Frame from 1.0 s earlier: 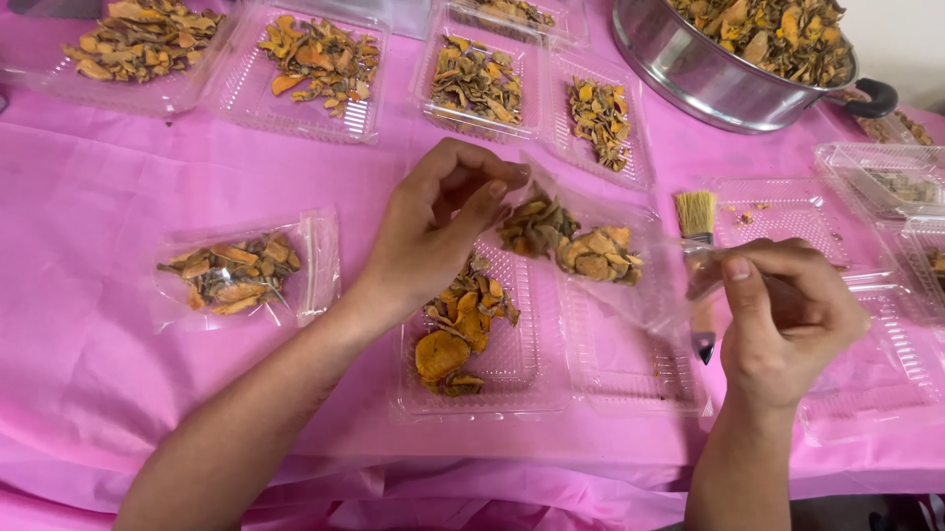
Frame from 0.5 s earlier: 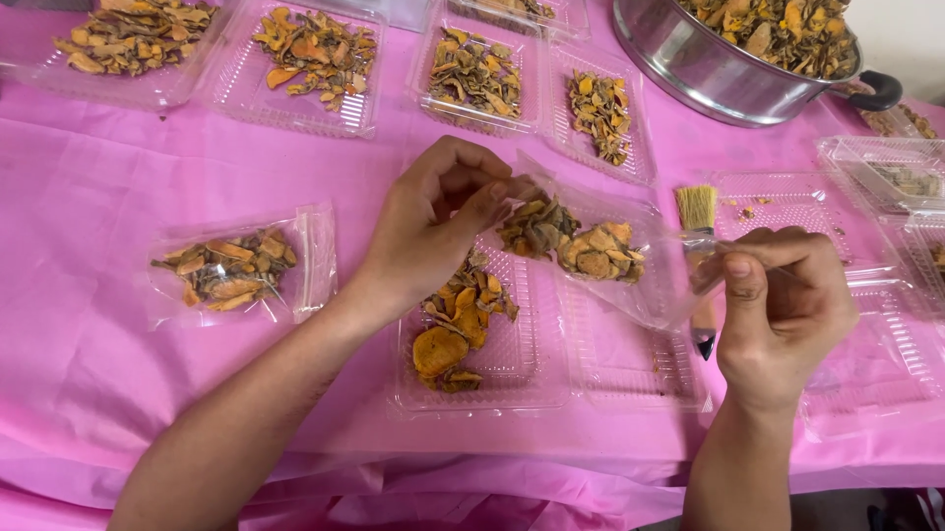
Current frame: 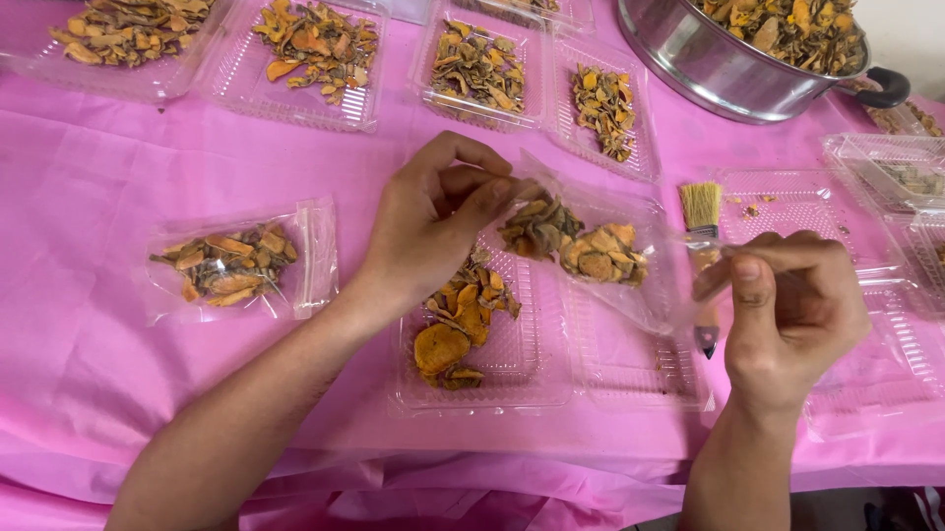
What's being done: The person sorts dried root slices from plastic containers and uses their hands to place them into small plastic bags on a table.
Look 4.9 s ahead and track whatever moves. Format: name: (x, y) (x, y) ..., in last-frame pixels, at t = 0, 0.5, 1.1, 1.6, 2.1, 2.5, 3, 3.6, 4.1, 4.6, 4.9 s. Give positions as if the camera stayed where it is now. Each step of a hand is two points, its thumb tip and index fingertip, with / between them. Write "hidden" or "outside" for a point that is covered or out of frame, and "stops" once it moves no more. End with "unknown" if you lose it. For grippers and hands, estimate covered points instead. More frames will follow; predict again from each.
clear zip bag of dried root slices: (608, 252) (614, 243) (610, 258) (621, 226) (620, 230) (612, 240) (610, 242) (620, 229) (619, 221) stops
left hand: (507, 195)/(506, 175) (491, 183)/(489, 163) (500, 193)/(499, 172) (471, 168)/(453, 129) (479, 176)/(465, 136) (481, 177)/(469, 140) (481, 179)/(470, 138) (470, 175)/(462, 132) (466, 161)/(453, 128) (470, 159)/(460, 130) (471, 163)/(460, 134)
right hand: (743, 255)/(748, 260) (730, 259)/(731, 269) (737, 254)/(732, 255) (704, 275)/(703, 268) (723, 271)/(717, 277) (733, 269)/(729, 271) (717, 260)/(723, 274) (712, 272)/(706, 285) (711, 273)/(706, 273) (712, 273)/(706, 281) (711, 269)/(710, 281)

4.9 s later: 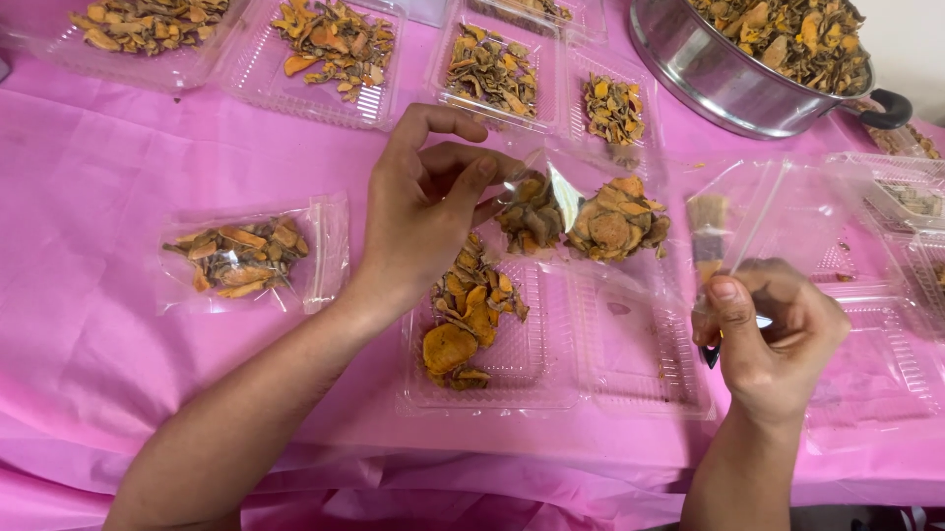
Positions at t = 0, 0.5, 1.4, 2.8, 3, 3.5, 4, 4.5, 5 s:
clear zip bag of dried root slices: (635, 227) (631, 225) (623, 273) (311, 219) (257, 217) stops
left hand: (490, 166)/(482, 138) (482, 160)/(473, 128) (590, 212)/(617, 202) (311, 311)/(319, 150) (333, 311)/(380, 208) (382, 215)/(429, 202) (468, 314)/(498, 279) (443, 232)/(520, 219) outside
right hand: (722, 280)/(720, 292) (698, 292)/(686, 325) (684, 333)/(698, 370) (626, 298)/(609, 287) (622, 302)/(609, 289) (618, 296)/(617, 292) (685, 263)/(690, 257) (726, 256)/(748, 245) (707, 235)/(722, 235)

